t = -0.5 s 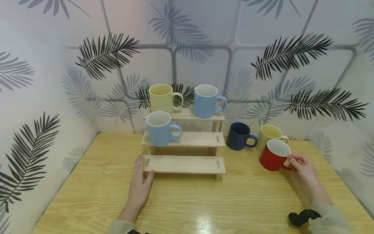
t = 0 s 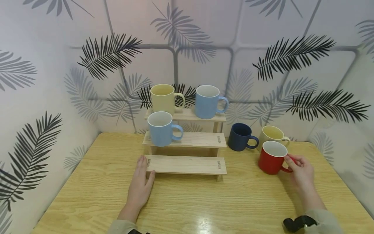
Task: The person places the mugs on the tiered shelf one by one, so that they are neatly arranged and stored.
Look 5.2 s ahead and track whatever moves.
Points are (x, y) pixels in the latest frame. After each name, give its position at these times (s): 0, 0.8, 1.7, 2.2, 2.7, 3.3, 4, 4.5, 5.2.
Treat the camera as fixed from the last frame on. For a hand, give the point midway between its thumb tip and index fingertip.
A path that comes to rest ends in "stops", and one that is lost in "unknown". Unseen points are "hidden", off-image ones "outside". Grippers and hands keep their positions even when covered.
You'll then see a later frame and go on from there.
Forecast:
red mug: (272, 157) (247, 141) (211, 130) (204, 128) stops
right hand: (279, 152) (257, 136) (222, 124) (214, 121) (217, 122) (217, 123) (237, 129) (244, 131) (244, 136)

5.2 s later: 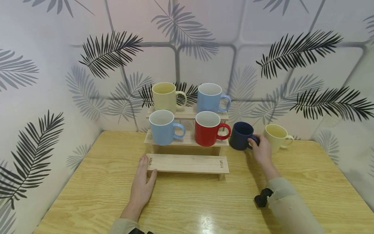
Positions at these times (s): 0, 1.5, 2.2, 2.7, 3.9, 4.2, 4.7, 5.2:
dark blue mug: (241, 136) (242, 154) (239, 158) (209, 158) (163, 156) stops
right hand: (247, 135) (246, 143) (249, 146) (222, 146) (178, 145) (177, 146) (177, 146) (178, 149)

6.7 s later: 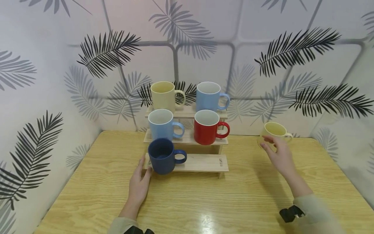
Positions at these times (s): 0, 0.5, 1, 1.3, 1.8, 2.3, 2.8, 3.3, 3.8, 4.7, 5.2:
pale yellow mug: (272, 134) (272, 134) (271, 136) (272, 136) (270, 137) (269, 138) (264, 142) (249, 151) (244, 156) (235, 156) (213, 158)
right hand: (257, 138) (274, 131) (279, 129) (278, 130) (276, 134) (272, 139) (267, 144) (254, 151) (250, 153) (246, 152) (225, 151)

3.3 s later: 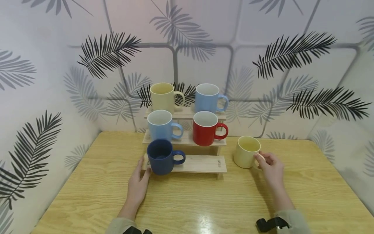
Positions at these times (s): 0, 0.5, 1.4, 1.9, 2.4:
pale yellow mug: (247, 152) (242, 157) (233, 157) (212, 158) (204, 157)
right hand: (252, 152) (249, 154) (244, 153) (224, 151) (216, 150)

